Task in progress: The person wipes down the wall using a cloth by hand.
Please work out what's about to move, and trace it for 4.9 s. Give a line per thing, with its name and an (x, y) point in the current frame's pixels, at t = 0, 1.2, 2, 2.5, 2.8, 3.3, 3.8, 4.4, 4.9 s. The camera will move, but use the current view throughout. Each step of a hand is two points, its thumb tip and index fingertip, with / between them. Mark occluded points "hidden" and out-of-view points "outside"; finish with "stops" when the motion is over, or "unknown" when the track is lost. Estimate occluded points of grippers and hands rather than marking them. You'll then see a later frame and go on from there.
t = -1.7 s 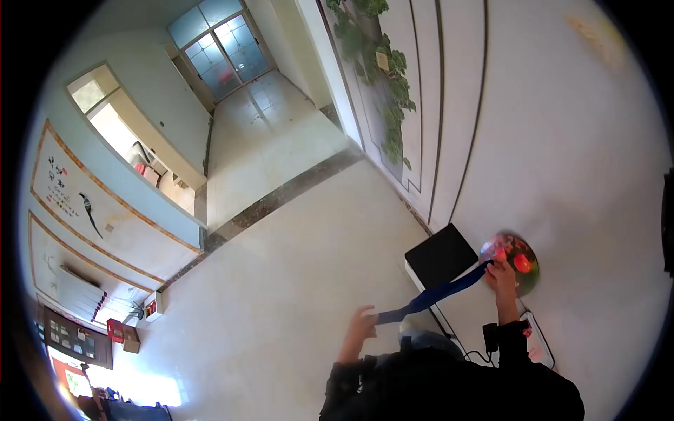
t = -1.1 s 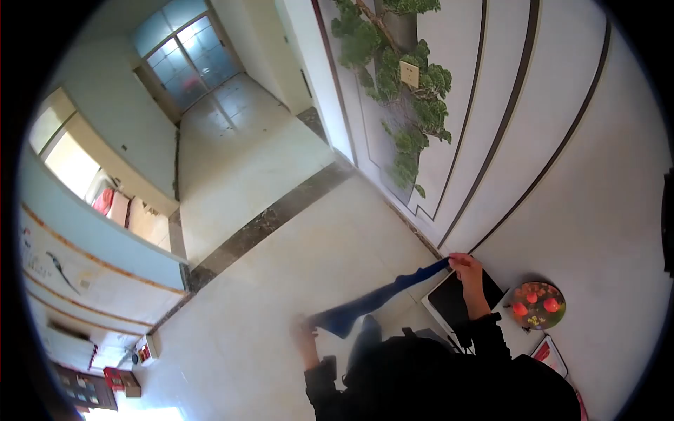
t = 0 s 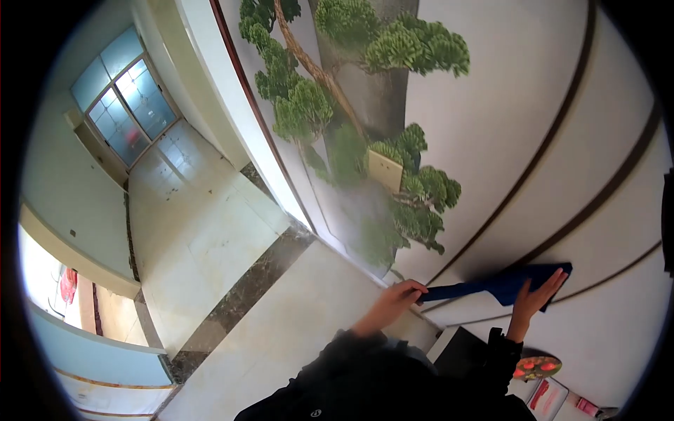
dark blue cloth: (505, 284) (295, 115) (452, 90) (485, 208) (445, 243) (398, 251) (378, 350) outside outside
left hand: (418, 292)/(423, 290) (294, 157)/(291, 148) (443, 105)/(421, 58) (464, 215)/(463, 189) (425, 246)/(424, 242) (358, 244)/(361, 235) (228, 242)/(233, 240) (286, 249)/(291, 251) (359, 406)/(359, 412)
right hand: (533, 276)/(560, 268) (284, 93)/(266, 74) (532, 97)/(577, 84) (516, 188)/(563, 194) (459, 242)/(483, 229) (425, 265)/(433, 259) (395, 380)/(402, 376) outside outside

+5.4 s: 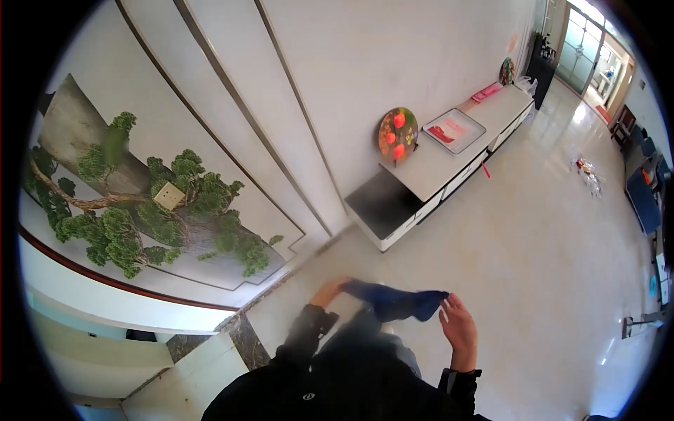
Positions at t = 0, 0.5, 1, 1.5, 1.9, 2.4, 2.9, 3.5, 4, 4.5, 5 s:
dark blue cloth: (397, 301) (367, 241) (365, 185) (386, 152) (419, 132) (423, 153) (370, 91) outside outside (339, 28) (327, 81)
left hand: (346, 284)/(351, 280) (318, 233)/(330, 228) (361, 162)/(372, 166) (331, 141)/(329, 140) (407, 148)/(407, 148) (375, 159)/(361, 157) (307, 97)/(308, 102) (281, 1)/outside (341, 2)/outside (341, 57)/(330, 54) (333, 128)/(316, 127)
right hand: (451, 309)/(449, 293) (440, 220)/(442, 204) (380, 190)/(378, 157) (398, 142)/(386, 145) (423, 119)/(415, 116) (444, 134)/(439, 131) (397, 58)/(392, 58) outside outside (331, 4)/outside (318, 68)/(308, 54)

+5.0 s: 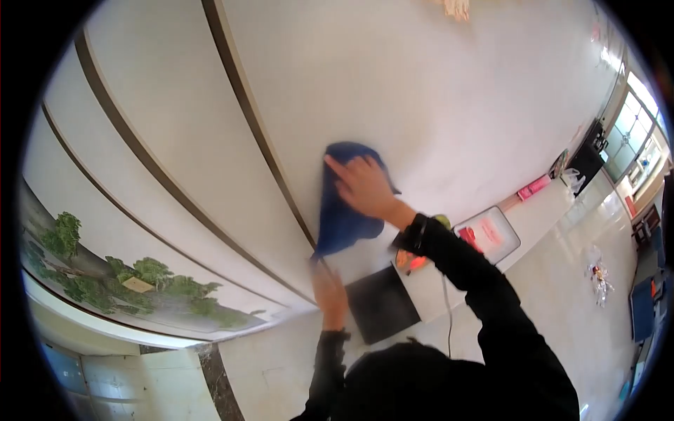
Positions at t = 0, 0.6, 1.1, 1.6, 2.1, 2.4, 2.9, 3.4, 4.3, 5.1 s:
dark blue cloth: (349, 202) (318, 200) (373, 351) (491, 366) (518, 368) (523, 338) (541, 256) (543, 203) (545, 91) (505, 173)
left hand: (340, 270)/(318, 259) (267, 290)/(277, 270) (330, 347)/(336, 362) (456, 355)/(447, 368) (474, 345)/(467, 351) (479, 316)/(473, 320) (480, 242)/(481, 251) (509, 214)/(506, 216) (529, 82)/(529, 67) (496, 204)/(483, 195)
right hand: (338, 185)/(327, 157) (310, 179)/(305, 150) (409, 326)/(405, 325) (529, 372)/(525, 369) (559, 364)/(557, 359) (562, 334)/(559, 330) (584, 260)/(583, 254) (565, 179)/(561, 170) (547, 76)/(557, 66) (513, 162)/(514, 147)

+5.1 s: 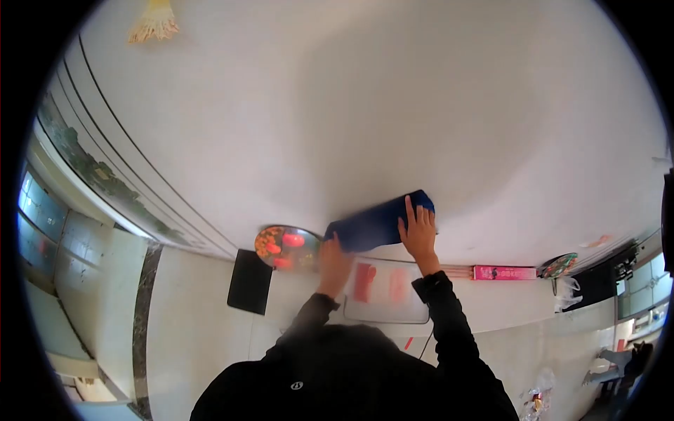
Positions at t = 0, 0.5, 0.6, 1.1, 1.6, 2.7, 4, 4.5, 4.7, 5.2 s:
dark blue cloth: (380, 223) (296, 108) (273, 104) (247, 182) (364, 105) (488, 223) (341, 235) (339, 266) (348, 289) (408, 342)
left hand: (351, 253)/(334, 233) (267, 148)/(235, 135) (257, 157)/(226, 145) (267, 239)/(251, 230) (310, 161)/(281, 146) (446, 233)/(447, 212) (335, 240)/(316, 224) (342, 288)/(328, 266) (352, 302)/(351, 284) (412, 359)/(429, 343)
right hand: (402, 215)/(408, 195) (288, 56)/(283, 23) (243, 64)/(232, 36) (216, 172)/(198, 158) (368, 71)/(358, 32) (517, 223)/(526, 210) (362, 246)/(357, 235) (367, 283)/(365, 265) (353, 319)/(349, 305) (464, 375)/(459, 373)

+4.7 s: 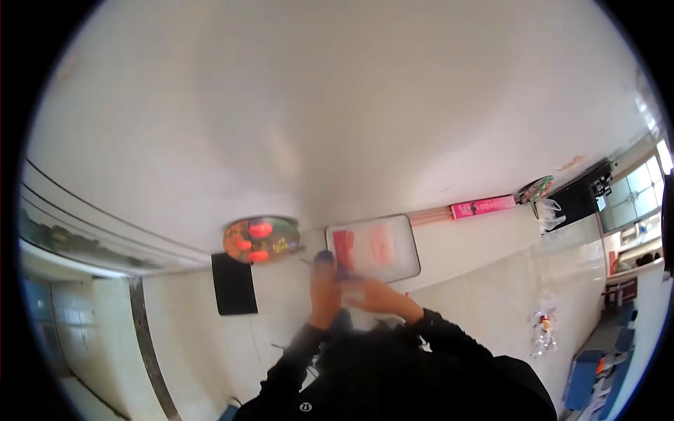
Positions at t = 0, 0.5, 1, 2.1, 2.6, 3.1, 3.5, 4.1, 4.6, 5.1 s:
dark blue cloth: (332, 267) (411, 307) (478, 314) (436, 251) (511, 215) (544, 215) (586, 161) (549, 61) (527, 79) (595, 86)
left hand: (340, 279)/(333, 261) (420, 322)/(433, 302) (469, 321)/(491, 305) (435, 264)/(443, 239) (510, 228)/(518, 210) (551, 221)/(547, 197) (570, 179)/(579, 158) (516, 72)/(509, 51) (522, 142)/(503, 125) (575, 128)/(572, 105)
right hand: (348, 300)/(338, 287) (477, 327)/(472, 325) unknown

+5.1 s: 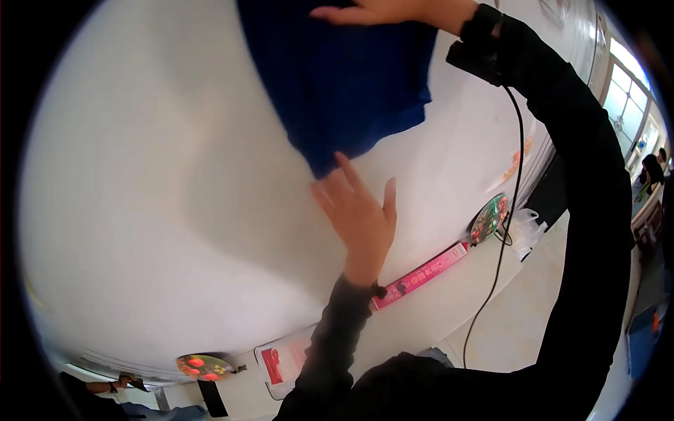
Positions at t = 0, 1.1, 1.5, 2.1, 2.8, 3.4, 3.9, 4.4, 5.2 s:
dark blue cloth: (342, 74) (438, 239) (417, 320) (413, 325) (380, 384) (192, 97) (235, 140) (407, 69) (506, 143)
left hand: (389, 179)/(341, 156) (430, 287)/(422, 278) (403, 346)/(405, 336) (403, 354)/(404, 343) (326, 387)/(325, 383) (99, 189)/(61, 153) (201, 162)/(142, 160) (395, 133)/(362, 110) (489, 177)/(493, 166)
right hand: (319, 12)/outside (444, 236)/(445, 221) (423, 330)/(431, 322) (420, 333)/(426, 324) (423, 356)/(423, 361) outside (221, 21)/outside (379, 20)/outside (512, 126)/(520, 118)

